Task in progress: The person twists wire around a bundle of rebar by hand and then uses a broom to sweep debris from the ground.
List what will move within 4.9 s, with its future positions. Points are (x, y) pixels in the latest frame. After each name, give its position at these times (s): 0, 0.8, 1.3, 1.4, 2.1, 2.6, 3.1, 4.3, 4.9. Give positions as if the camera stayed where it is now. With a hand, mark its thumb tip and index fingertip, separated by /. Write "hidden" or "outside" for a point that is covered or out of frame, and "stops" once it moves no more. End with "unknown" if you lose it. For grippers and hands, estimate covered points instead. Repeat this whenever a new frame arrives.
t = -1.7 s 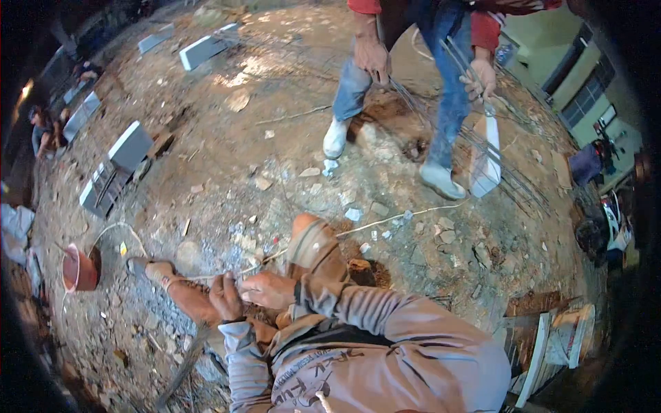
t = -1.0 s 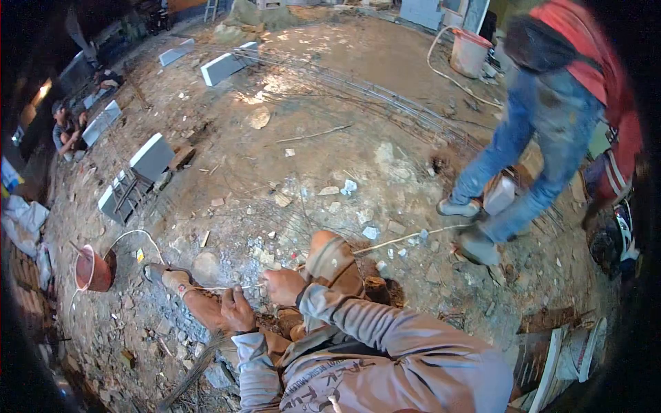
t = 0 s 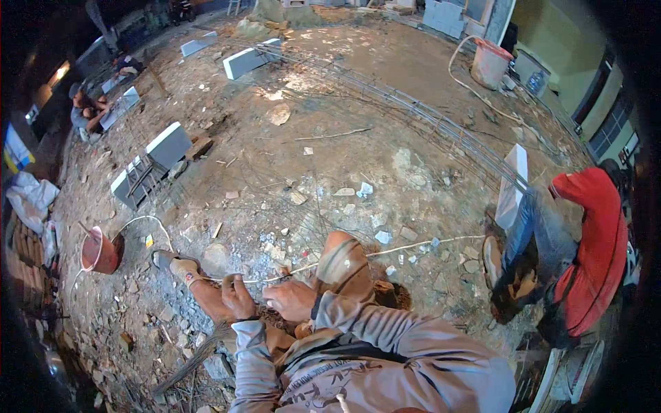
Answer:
thin tie wire strand: (254, 294) (247, 277) (256, 279) (257, 286) (252, 279) (242, 273) (232, 277) (206, 296) (198, 288)
left hand: (237, 277)/(239, 278) (232, 277)/(236, 280) (226, 284)/(230, 284) (218, 285)/(221, 285) (207, 281)/(208, 283) (188, 278)/(188, 276) (178, 280)/(180, 277) (131, 267)/(135, 268) (105, 284)/(112, 284)
right hand: (270, 306)/(271, 303) (261, 289)/(269, 291) (281, 278)/(286, 281) (289, 295)/(295, 291) (290, 290)/(292, 291) (298, 277)/(297, 279) (283, 287)/(281, 284) (300, 335)/(291, 331) (297, 286)/(286, 293)

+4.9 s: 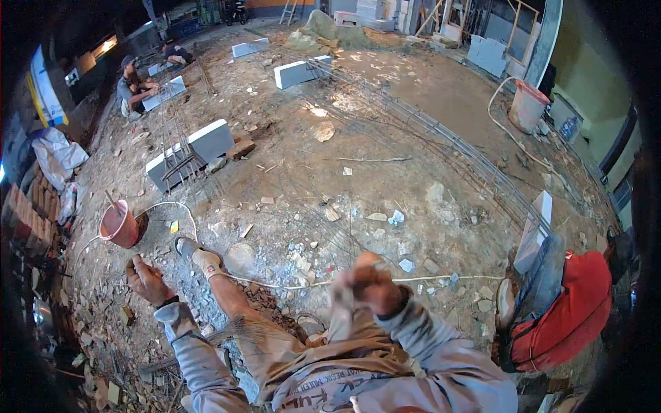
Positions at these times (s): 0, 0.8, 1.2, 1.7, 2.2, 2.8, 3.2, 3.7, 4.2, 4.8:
thin tie wire strand: (238, 279) (224, 269) (214, 328) (217, 307) (218, 286) (224, 334) (225, 303) (215, 315) (216, 319) (216, 328)
left hand: (133, 256)/(139, 258) (126, 276)/(127, 276) (124, 277)/(130, 279) (120, 281)/(127, 284) (115, 291)/(121, 293) (112, 300)/(119, 301) (113, 307)/(119, 310) (112, 304)/(116, 306) (109, 312)/(117, 316) (106, 323)/(110, 323)
right hand: (341, 290)/(329, 296) (306, 267)/(305, 271) (323, 360)/(316, 362) (327, 329)/(324, 324) (324, 283)/(323, 277) (347, 335)/(341, 333) (349, 286)/(346, 282) (364, 304)/(360, 301) (373, 296)/(372, 297) (370, 302)/(366, 299)

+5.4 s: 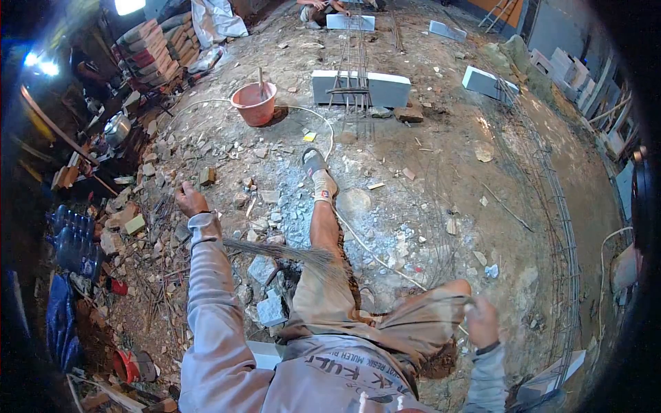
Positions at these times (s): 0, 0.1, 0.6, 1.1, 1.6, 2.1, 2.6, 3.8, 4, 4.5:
thin tie wire strand: (330, 253) (317, 270) (333, 262) (327, 297) (328, 289) (376, 282) hidden hidden hidden hidden
thin tie wire strand: hidden hidden hidden hidden hidden hidden hidden (336, 236) (346, 217) (366, 216)
left hand: (184, 180)/(186, 183) (183, 180)/(185, 182) (184, 194)/(182, 198) (180, 205)/(178, 203) (189, 203)/(189, 205) (194, 202)/(194, 199) (246, 135)/(237, 129) (328, 237)/(327, 235) (337, 217)/(337, 218) (357, 217)/(355, 218)
right hand: (466, 312)/(467, 308) (447, 336)/(448, 330) (479, 310)/(479, 305) (476, 372)/(471, 364) (464, 346)/(464, 342) (532, 311)/(522, 312) (491, 290)/(489, 294) (344, 239)/(345, 236) (353, 219)/(355, 215) (372, 219)/(376, 214)

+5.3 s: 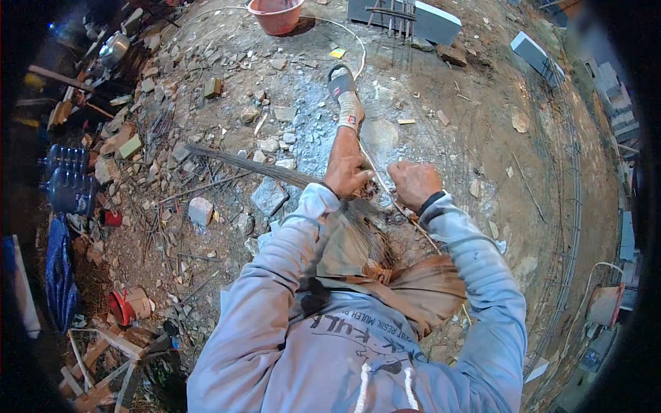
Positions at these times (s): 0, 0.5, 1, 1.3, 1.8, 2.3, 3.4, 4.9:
bundle of thin tie wires: (284, 174) (289, 179) (294, 180) (302, 185) stops
thin tie wire strand: (381, 171) (397, 193) (500, 228) (500, 227) (433, 199) (395, 198) (538, 207) (397, 216)
left hand: (372, 175)/(369, 170) (338, 186)/(335, 183) (362, 185)/(360, 179) (378, 187)/(380, 179) (385, 192)/(387, 185) (383, 197)/(384, 193) (358, 188)/(353, 186) (381, 201)/(371, 201)
right hand: (397, 178)/(399, 174) (456, 208)/(457, 202) unknown

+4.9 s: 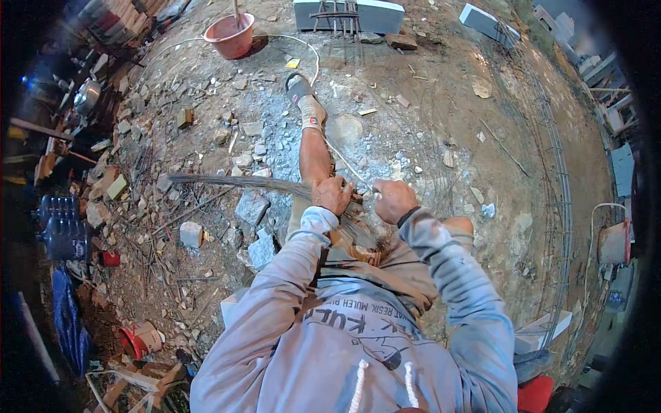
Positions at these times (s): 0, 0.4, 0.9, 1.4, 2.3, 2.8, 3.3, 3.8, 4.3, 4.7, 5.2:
bundle of thin tie wires: (274, 184) (279, 182) (262, 181) stops
thin tie wire strand: (364, 189) (416, 196) (472, 202) (598, 94) (372, 188) (365, 190) (391, 175) (429, 182) (431, 203) (436, 191) (423, 183)
left hand: (349, 183)/(341, 186) (349, 188)/(339, 191) (331, 180)/(324, 180) (345, 147)/(333, 132) (363, 176)/(369, 173) (359, 170)/(353, 165) (392, 158)/(378, 165) (439, 163)/(421, 169) (437, 190)/(418, 192) (434, 180)/(417, 187) (423, 173)/(422, 168)
right hand: (385, 199)/(382, 192) (465, 215)/(463, 201) (603, 231)/(605, 223) (618, 104)/(614, 92) (378, 198)/(372, 197) (375, 196)/(371, 195) (406, 191)/(403, 184) (427, 201)/(419, 207) (429, 215)/(431, 211) (438, 200)/(438, 197) (426, 199)/(422, 197)

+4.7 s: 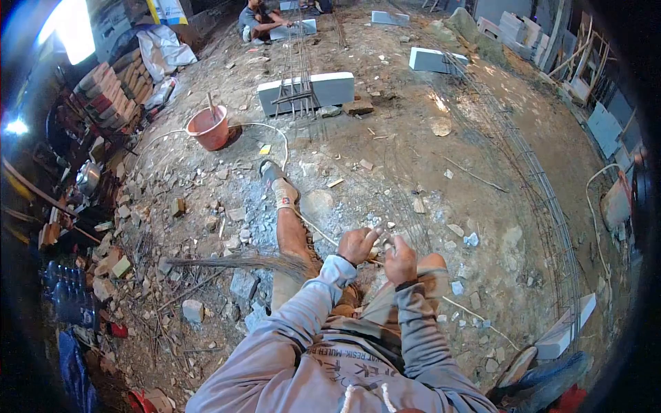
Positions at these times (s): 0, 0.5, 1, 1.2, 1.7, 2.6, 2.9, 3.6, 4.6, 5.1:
thin tie wire strand: (385, 240) (370, 235) (373, 247) (377, 238) (362, 244) (375, 230) (378, 236) (361, 245) (384, 204) (371, 213)
left hand: (380, 230)/(370, 241) (370, 227)/(370, 223) (374, 236)/(367, 245) (367, 242)/(366, 230) (364, 222)/(359, 234) (362, 220)/(358, 230) (371, 225)/(367, 229) (360, 223)/(352, 236) (357, 200)/(350, 212) (343, 202)/(340, 215)
right hand: (388, 246)/(389, 244) (371, 248)/(368, 247) (366, 266)/(366, 268) (379, 245)/(379, 238) (358, 262)/(360, 264) (387, 234)/(386, 233) (382, 246)/(379, 252) (359, 270)/(368, 268) (391, 215)/(391, 219) (384, 225)/(384, 224)

